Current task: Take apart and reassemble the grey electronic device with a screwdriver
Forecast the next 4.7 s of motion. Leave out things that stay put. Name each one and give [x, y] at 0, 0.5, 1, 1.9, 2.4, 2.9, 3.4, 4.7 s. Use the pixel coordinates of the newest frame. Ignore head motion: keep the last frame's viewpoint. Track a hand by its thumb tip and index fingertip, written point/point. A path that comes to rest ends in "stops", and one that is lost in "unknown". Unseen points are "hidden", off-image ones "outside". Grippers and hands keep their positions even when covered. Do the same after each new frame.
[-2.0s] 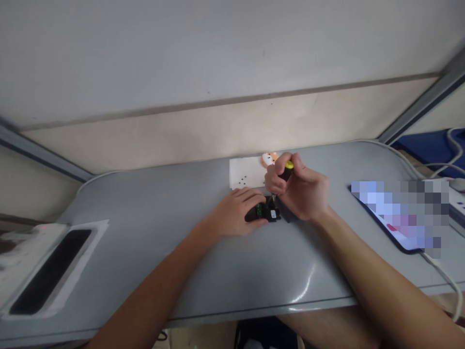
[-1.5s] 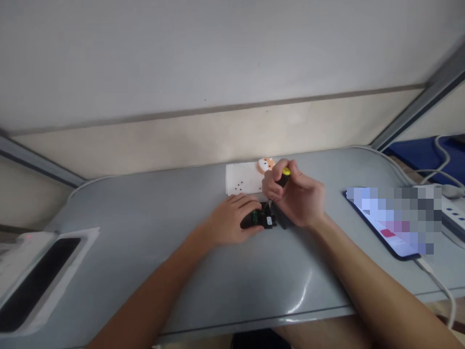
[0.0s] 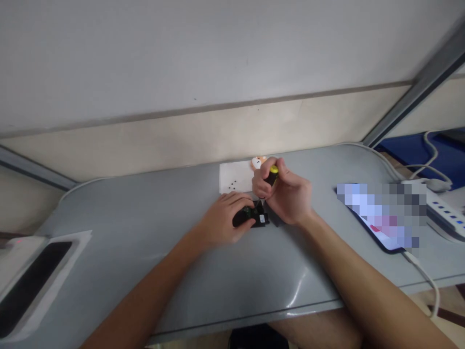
black and yellow screwdriver: [271, 178] [270, 180] [277, 176] [282, 180] [284, 181] [282, 180] stops
green circuit board: [253, 213] [253, 214] [253, 214] [247, 213] [251, 211] [275, 250] [268, 241] [270, 243]
left hand: [252, 221]/[257, 210] [254, 221]/[256, 212] [254, 219]/[257, 211] [255, 198]/[254, 181] [262, 224]/[265, 201] [288, 266]/[289, 240] [231, 202]/[234, 201] [273, 256]/[268, 246]
right hand: [279, 156]/[268, 178] [277, 157]/[268, 179] [284, 152]/[275, 175] [277, 164]/[268, 175] [280, 195]/[270, 178] [277, 186]/[266, 178] stops

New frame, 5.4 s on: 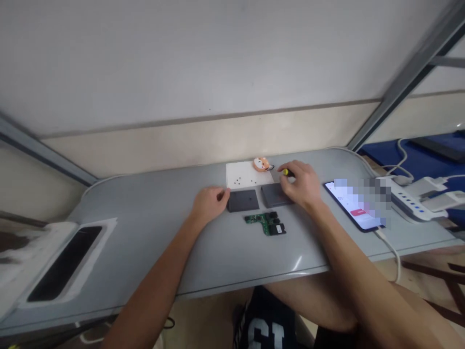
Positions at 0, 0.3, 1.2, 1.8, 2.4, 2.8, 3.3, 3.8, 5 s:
black and yellow screwdriver: [288, 174] [287, 230] [261, 196] [262, 195] [272, 183] [301, 159] [276, 165] [272, 166] [279, 162]
green circuit board: [267, 223] [268, 223] [244, 195] [244, 195] [248, 193] stops
left hand: [228, 190]/[219, 203] [228, 189]/[223, 202] [225, 199]/[227, 199] [225, 199]/[228, 199] [236, 199]/[240, 186] [257, 201]/[259, 179] [252, 209]/[256, 188] [252, 208]/[256, 190] [251, 204]/[255, 190]
right hand: [284, 181]/[277, 179] [276, 235]/[269, 222] [254, 203]/[250, 199] [252, 204]/[249, 198] [264, 186]/[260, 177] [295, 151]/[286, 152] [276, 152]/[274, 163] [270, 156]/[270, 163] [288, 140]/[279, 158]

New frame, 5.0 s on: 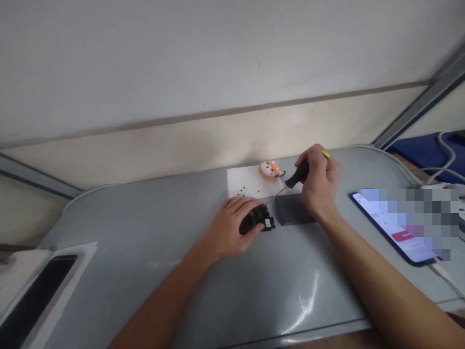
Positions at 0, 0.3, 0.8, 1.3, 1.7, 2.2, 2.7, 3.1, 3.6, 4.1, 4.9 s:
black and yellow screwdriver: [300, 174] [297, 178] [297, 176] [296, 177] [291, 180] [280, 190] [281, 191] [278, 190] [276, 182] [279, 184] [281, 175]
tiny black screw: [267, 204] [260, 213] [260, 211] [258, 212] [260, 209] hidden hidden hidden hidden hidden hidden
left hand: [261, 224]/[265, 207] [258, 217]/[261, 213] [257, 215]/[259, 216] [256, 214]/[257, 215] [258, 217]/[257, 208] [263, 229]/[265, 206] [262, 228]/[265, 207] [263, 229]/[265, 208] [262, 228]/[261, 220] stops
right hand: [314, 143]/[298, 168] [309, 148]/[294, 175] [309, 146]/[294, 172] [308, 149]/[293, 173] [299, 153]/[289, 176] [275, 175]/[277, 188] [276, 176]/[277, 189] [270, 176]/[274, 188] [266, 170]/[265, 175] [281, 163]/[285, 177] [287, 153]/[272, 170]

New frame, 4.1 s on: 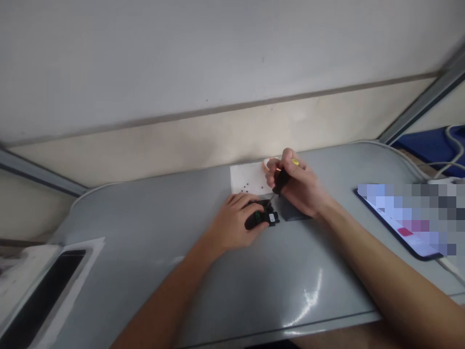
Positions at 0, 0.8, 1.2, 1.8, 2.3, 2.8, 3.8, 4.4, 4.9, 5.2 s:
black and yellow screwdriver: [283, 178] [285, 169] [287, 170] [279, 176] [280, 175] [283, 176] [281, 168] [288, 159] stops
tiny black screw: [262, 186] [262, 186] [262, 186] [262, 186] [262, 186] [262, 186] [262, 186] [259, 186] [251, 192] [250, 193]
left hand: [266, 223]/[266, 215] [264, 221]/[265, 213] [265, 222]/[265, 214] [265, 221]/[265, 213] [264, 220]/[266, 213] [265, 220]/[264, 214] [264, 221]/[266, 214] [242, 193]/[245, 186] [251, 198]/[252, 195] [250, 195]/[248, 197]
right hand: [285, 156]/[289, 172] [291, 146]/[276, 164] [296, 143]/[277, 163] [287, 152]/[278, 164] [289, 152]/[279, 164] [285, 154]/[281, 167] [281, 153]/[281, 164] [293, 147]/[289, 153] [294, 144]/[286, 156] [295, 144]/[287, 155]

